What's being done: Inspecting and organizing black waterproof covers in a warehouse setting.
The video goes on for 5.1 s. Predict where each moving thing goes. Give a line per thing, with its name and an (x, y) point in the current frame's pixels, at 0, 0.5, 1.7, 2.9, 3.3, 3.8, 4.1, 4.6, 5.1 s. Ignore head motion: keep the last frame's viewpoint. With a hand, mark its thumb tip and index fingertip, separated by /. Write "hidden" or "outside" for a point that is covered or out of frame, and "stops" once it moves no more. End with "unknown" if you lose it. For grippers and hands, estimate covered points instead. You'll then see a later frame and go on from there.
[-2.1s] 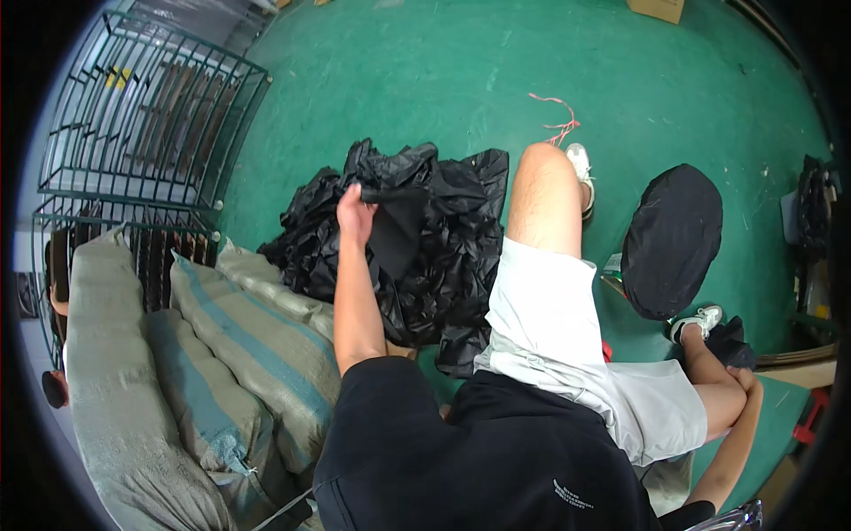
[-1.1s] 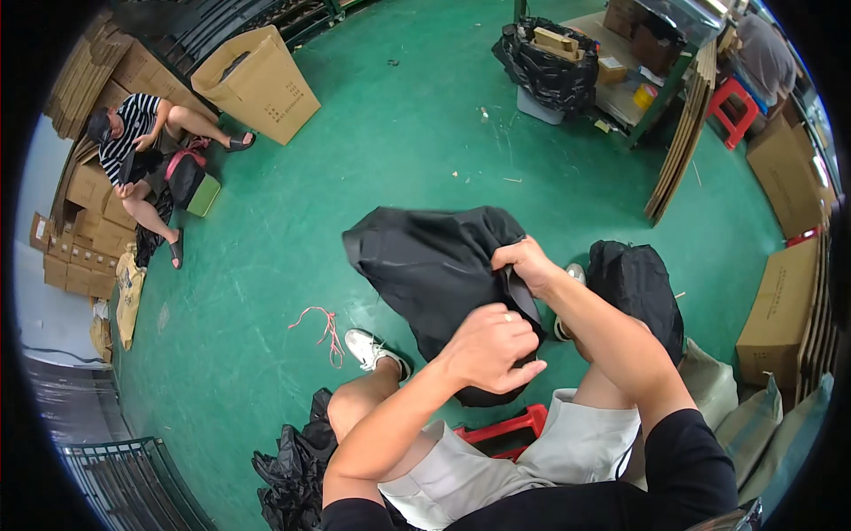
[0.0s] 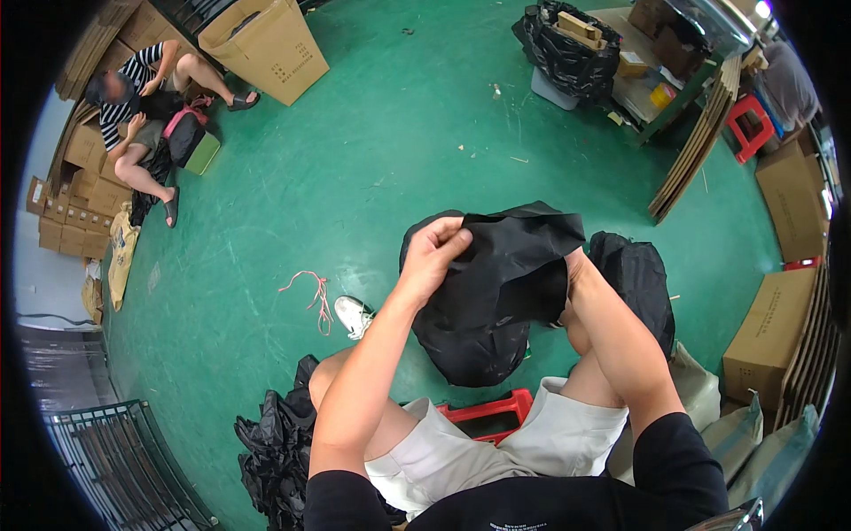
black waterproof cover: (512, 259) (501, 269) (463, 249) (500, 268) (497, 269) (480, 257) (477, 256) (459, 283) (485, 269)
left hand: (469, 236)/(474, 226) (468, 236)/(467, 216) (403, 199)/(428, 216) (447, 304)/(473, 264) (443, 264)/(456, 266) (436, 233)/(447, 236) (405, 213)/(431, 233) (422, 231)/(421, 251) (429, 232)/(430, 245)
right hand: (519, 222)/(504, 212) (516, 240)/(502, 230) (502, 220)/(498, 212) (562, 239)/(534, 215) (551, 244)/(517, 224) (529, 253)/(515, 213) (579, 232)/(540, 205) (504, 271)/(492, 269) (542, 216)/(520, 232)

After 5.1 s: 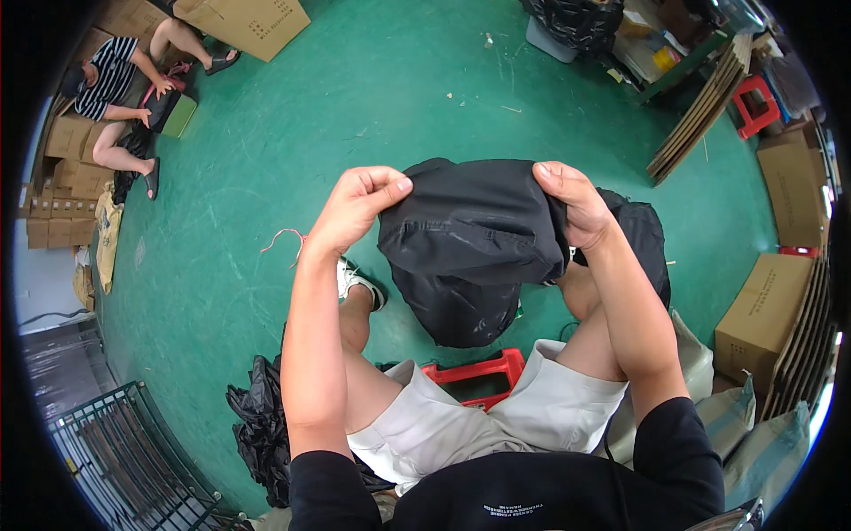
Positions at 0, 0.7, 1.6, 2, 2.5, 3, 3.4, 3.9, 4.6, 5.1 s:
black waterproof cover: (473, 222) (519, 220) (497, 205) (495, 219) (437, 209) (470, 178) (482, 176) (472, 165) (481, 196) (481, 242)
left hand: (409, 181)/(411, 195) (439, 214)/(443, 209) (387, 154)/(397, 157) (405, 204)/(425, 194) (313, 163)/(339, 144) (354, 155)/(381, 139) (313, 187)/(386, 154) (360, 218)/(391, 169) (385, 205)/(405, 161) (414, 255)/(435, 239)
right hand: (540, 163)/(513, 181) (570, 148)/(545, 156) (592, 147)/(562, 149) (582, 149)/(553, 156) (548, 185)/(504, 172) (570, 133)/(550, 128) (583, 126)/(566, 119) (564, 129)/(543, 120) (548, 136)/(520, 133) (526, 175)/(504, 183)

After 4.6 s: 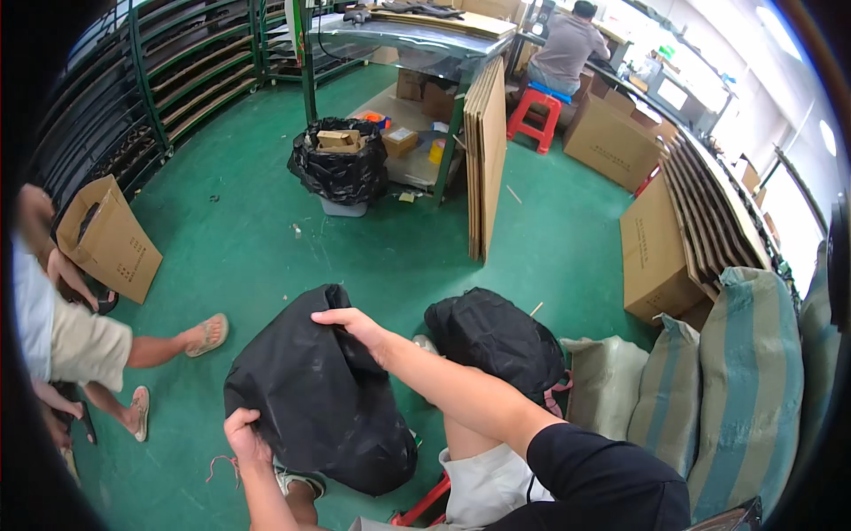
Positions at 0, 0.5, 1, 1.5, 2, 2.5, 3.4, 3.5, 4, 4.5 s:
black waterproof cover: (306, 382) (332, 410) (310, 428) (287, 393) (303, 381) (305, 404) (272, 408) (293, 409) (328, 408) (308, 410)
left hand: (253, 415)/(252, 380) (293, 441)/(302, 423) (279, 472)/(275, 463) (221, 387)/(232, 378) (263, 395)/(273, 397) (276, 422)/(277, 426) (248, 421)/(247, 404) (293, 433)/(296, 428) (339, 442)/(342, 444) (306, 409)/(302, 402)
right hand: (321, 319)/(304, 327) (333, 349)/(322, 363) (333, 349)/(306, 369) (303, 343)/(295, 348) (330, 364)/(332, 364) (325, 380)/(326, 372) (319, 367)/(314, 360) (318, 370)/(316, 363) (349, 362)/(357, 366) (312, 391)/(344, 406)

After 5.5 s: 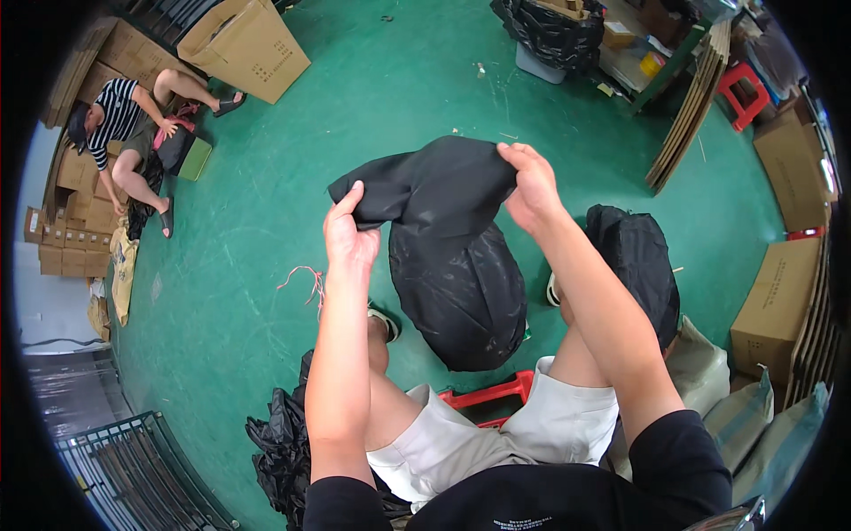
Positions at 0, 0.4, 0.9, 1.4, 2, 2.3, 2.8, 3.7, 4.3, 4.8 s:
black waterproof cover: (432, 186) (425, 191) (409, 132) (422, 249) (449, 264) (455, 268) (454, 278) (454, 320) stops
black waterproof cover: hidden hidden hidden hidden hidden hidden hidden hidden (375, 479) (235, 444)
left hand: (361, 183)/(363, 173) (320, 189)/(337, 179) (329, 144)/(334, 125) (370, 263)/(371, 266) (423, 312)/(420, 319) (447, 321)/(447, 328) (460, 359)/(458, 367) (394, 471)/(385, 479) (353, 478)/(352, 481) (191, 446)/(191, 439)
right hand: (503, 145)/(506, 151) (511, 138)/(513, 127) (494, 106)/(500, 87) (471, 229)/(466, 227) (512, 280)/(509, 279) (500, 285)/(506, 287) (510, 309)/(516, 315) (636, 227)/(638, 228) (618, 233)/(620, 235) (572, 239)/(571, 237)

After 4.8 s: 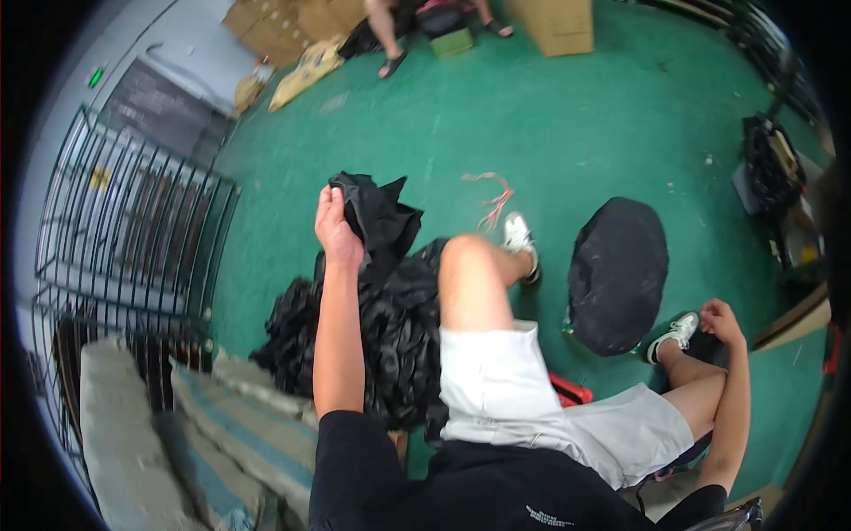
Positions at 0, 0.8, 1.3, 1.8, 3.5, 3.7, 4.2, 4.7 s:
black waterproof cover: (379, 223) (668, 213) (673, 225) (679, 223) (663, 233) (667, 234) (670, 243) (681, 226)
left hand: (334, 189)/(342, 183) (676, 182)/(677, 186) (662, 214)/(679, 174) (670, 200)/(678, 191) (670, 213)/(657, 206) (670, 205)/(648, 194) (667, 178)/(656, 179) (664, 175)/(650, 179)
right hand: (704, 313)/(704, 312) (674, 215)/(682, 212) (686, 206)/(679, 220) (685, 216)/(689, 228) (694, 232)/(683, 221) (700, 231)/(685, 228) (699, 247)/(686, 230) (718, 227)/(712, 227)

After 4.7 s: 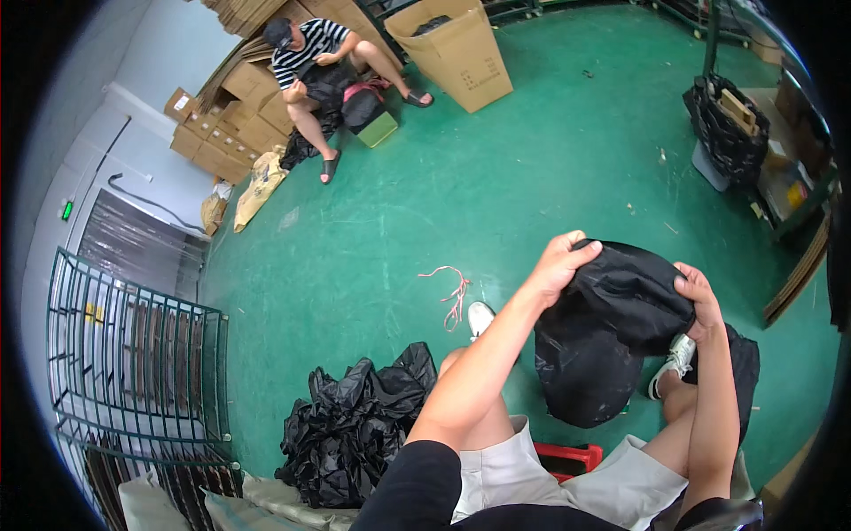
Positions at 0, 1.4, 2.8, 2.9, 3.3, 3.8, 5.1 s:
black waterproof cover: (632, 295) (624, 291) (647, 276) (649, 276) (633, 292) (627, 286) (625, 225)
left hand: (600, 242)/(585, 253) (576, 236)/(566, 249) (563, 228)/(571, 232) (563, 230)/(577, 230) (558, 233)/(559, 241) (542, 224)/(553, 226) (565, 192)/(572, 190)
right hand: (675, 279)/(670, 278) (696, 287)/(692, 281) (750, 262)/(695, 240) (737, 257)/(687, 242) (727, 253)/(688, 243) (702, 258)/(681, 253) (688, 210)/(680, 205)

